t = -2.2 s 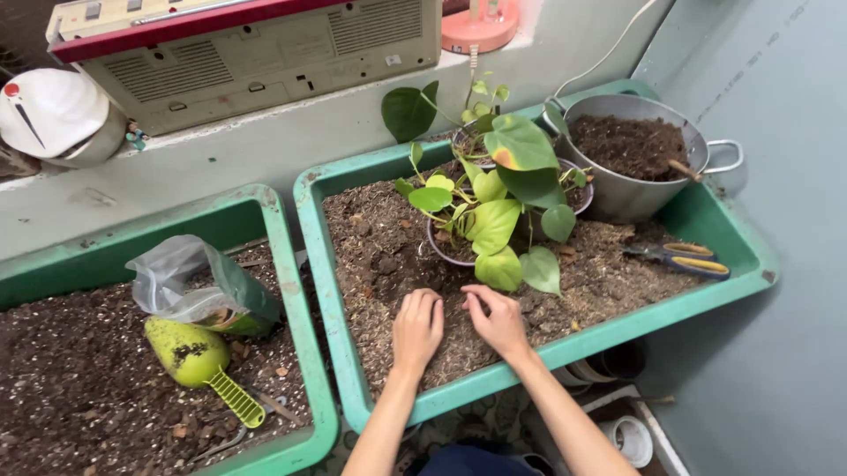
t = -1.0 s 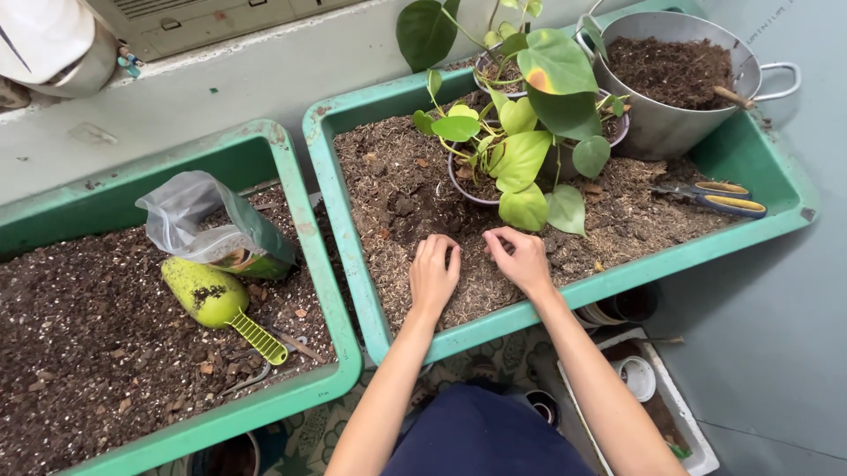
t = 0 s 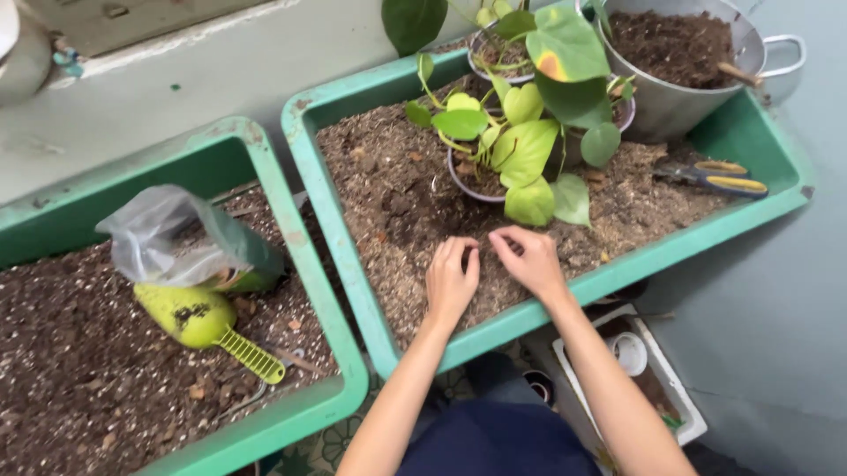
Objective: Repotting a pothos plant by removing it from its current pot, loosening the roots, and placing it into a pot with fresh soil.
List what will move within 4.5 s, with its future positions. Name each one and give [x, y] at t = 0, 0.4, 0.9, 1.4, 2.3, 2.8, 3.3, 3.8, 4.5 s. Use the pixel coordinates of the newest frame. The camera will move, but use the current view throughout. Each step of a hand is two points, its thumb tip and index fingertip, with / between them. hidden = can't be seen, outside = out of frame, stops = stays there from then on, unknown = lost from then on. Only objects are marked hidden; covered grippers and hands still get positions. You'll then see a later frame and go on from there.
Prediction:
purple plastic pot: [479, 173] [479, 173] [502, 185] [478, 232] [475, 212] [480, 201] [437, 198] [360, 195] [329, 106]
lime-green pothos plant with root ball: [498, 147] [498, 147] [523, 154] [512, 193] [495, 175] [503, 174] [525, 178] [514, 184] [534, 206]
left hand: [476, 252]/[475, 247] [504, 213]/[467, 182] [535, 209]/[460, 164] [516, 259]/[438, 194] [495, 276]/[416, 207] [504, 263]/[436, 186] [457, 259]/[358, 194] [305, 230]/[321, 216] [365, 158]/[290, 127]
right hand: [495, 237]/[496, 232] [522, 234]/[521, 234] [531, 228]/[548, 193] [556, 253]/[522, 225] [500, 222]/[478, 225] [498, 208]/[473, 208] [516, 193]/[495, 188] [525, 191]/[505, 186] [537, 211]/[518, 206]

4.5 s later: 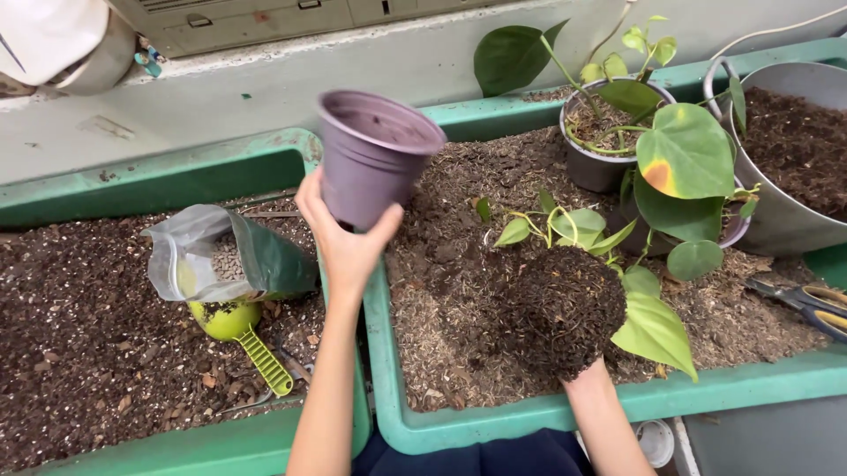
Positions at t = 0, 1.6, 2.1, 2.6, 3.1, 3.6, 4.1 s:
purple plastic pot: [375, 156] [331, 167] stops
lime-green pothos plant with root ball: [569, 291] [564, 271] [559, 268] [544, 275] [544, 262] [540, 272] [513, 288]
left hand: [400, 216]/[328, 169] [592, 431]/[583, 385] outside/[575, 440] [535, 339]/[474, 259] [506, 309]/[484, 256] [504, 316]/[486, 267] [463, 292]/[452, 284]
right hand: [570, 292]/[551, 281] [567, 314]/[545, 304] [567, 304]/[542, 293] [573, 267]/[542, 257] [579, 266]/[547, 248] [558, 294]/[552, 275] [521, 313]/[529, 281]

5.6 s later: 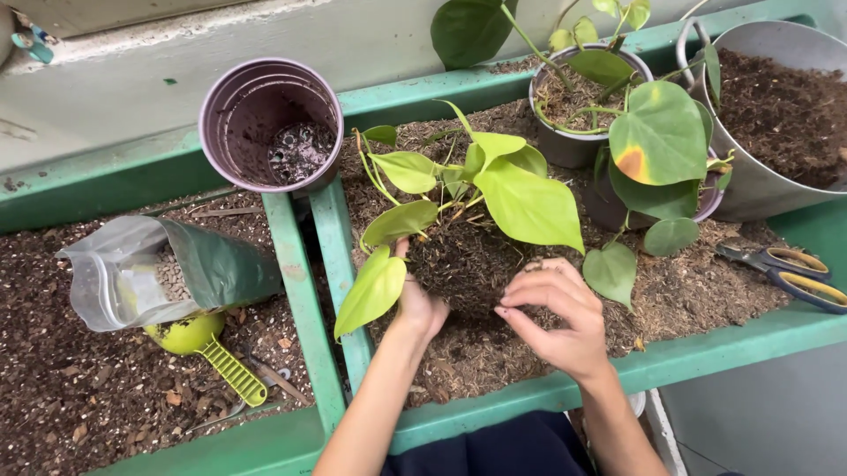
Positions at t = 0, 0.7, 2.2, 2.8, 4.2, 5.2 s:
lime-green pothos plant with root ball: [463, 231] [520, 225] [539, 253] [542, 260] [587, 234] [558, 258]
left hand: [403, 239]/[439, 226] [469, 249]/[457, 226] [474, 255]/[476, 237] [484, 261]/[482, 214] [482, 253]/[483, 201] [491, 249]/[471, 212]
right hand: [503, 306]/[510, 297] [501, 268]/[523, 227] [539, 269]/[546, 244] [552, 278]/[571, 235] [594, 247]/[572, 236] [578, 239]/[580, 211]

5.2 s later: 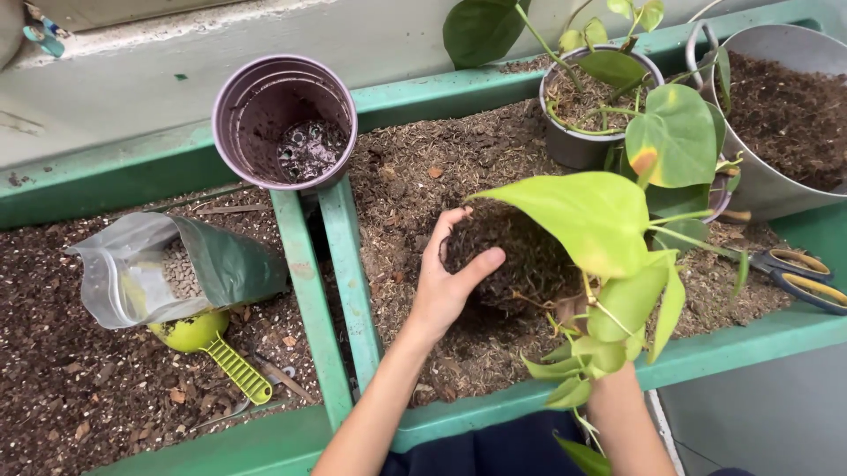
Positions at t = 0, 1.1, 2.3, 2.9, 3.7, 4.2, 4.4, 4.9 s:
lime-green pothos plant with root ball: [569, 271] [558, 275] [607, 237] [599, 269] [568, 274] [581, 259] [590, 253] [612, 251]
left hand: [504, 259]/[484, 220] [471, 229]/[487, 224] [530, 264]/[501, 205] [525, 291]/[529, 227] [514, 271]/[502, 214] [490, 240]/[505, 235] [511, 257]/[500, 221] [527, 276]/[508, 215]
right hand: [589, 252]/[590, 224] [541, 254]/[554, 224] [590, 218]/[591, 196] [591, 216]/[589, 195] [622, 253]/[619, 232] [619, 230]/[614, 212] [614, 231]/[609, 213] [602, 215]/[585, 213]

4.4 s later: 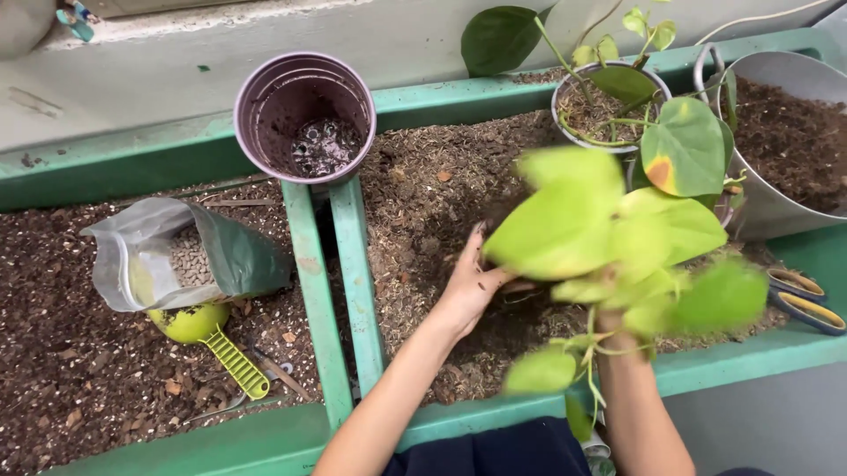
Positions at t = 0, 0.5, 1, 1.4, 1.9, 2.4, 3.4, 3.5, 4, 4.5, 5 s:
lime-green pothos plant with root ball: [596, 258] [616, 252] [605, 255] [589, 282] [581, 280] [600, 274] [616, 256] [584, 265] [591, 279] [592, 280] [622, 279]
left hand: [517, 259]/[506, 224] [532, 276]/[514, 216] [527, 249]/[518, 216] [529, 276]/[522, 231] [478, 229]/[494, 221] [541, 269]/[541, 256] [540, 276]/[533, 260] [546, 275]/[537, 249] [513, 256]/[508, 239] [507, 253]/[512, 235] [542, 294]/[526, 248]
right hand: [619, 237]/[615, 221] [606, 216]/[589, 215] [585, 226]/[584, 207] [592, 217]/[590, 203] [602, 210]/[597, 201] [595, 224]/[595, 206] [597, 311]/[587, 287] [592, 323]/[581, 298] [611, 247]/[588, 222] [604, 225]/[571, 200] [607, 250]/[588, 239]

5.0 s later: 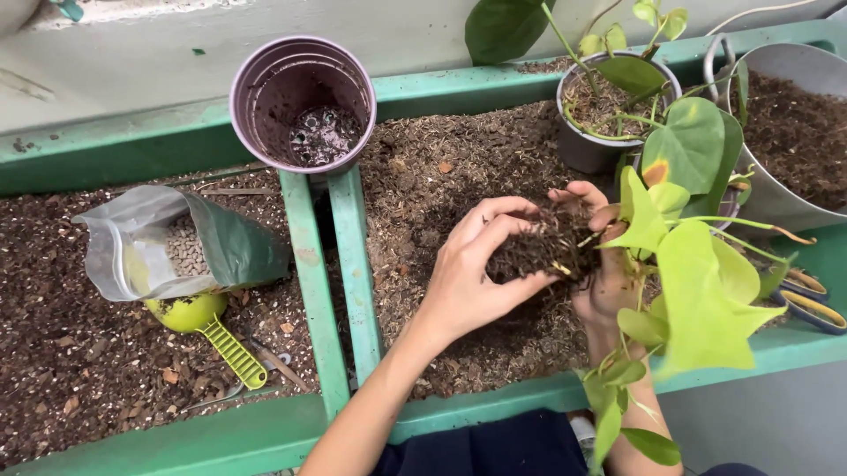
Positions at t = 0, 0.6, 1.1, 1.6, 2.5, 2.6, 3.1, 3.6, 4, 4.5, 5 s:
lime-green pothos plant with root ball: [629, 264] [647, 273] [621, 304] [610, 293] [656, 251] [653, 251] [666, 253] [661, 252] [664, 251] [653, 258] [655, 264]
left hand: [546, 278]/[532, 231] [564, 309]/[549, 241] [535, 286]/[529, 233] [518, 237]/[526, 232] [558, 258]/[542, 230] [541, 250]/[535, 238] [519, 244]/[522, 234] [520, 258]/[519, 245] [511, 251]/[506, 239] [541, 262]/[523, 255] [542, 285]/[525, 278]
right hand: [615, 235]/[595, 222] [662, 241]/[628, 241] [637, 285]/[640, 241] [631, 222]/[634, 223] [641, 222]/[611, 209] [649, 224]/[624, 215] [662, 226]/[639, 219] [648, 224]/[618, 208] [660, 225]/[639, 219] [642, 232]/[623, 225] [633, 219]/[636, 186]

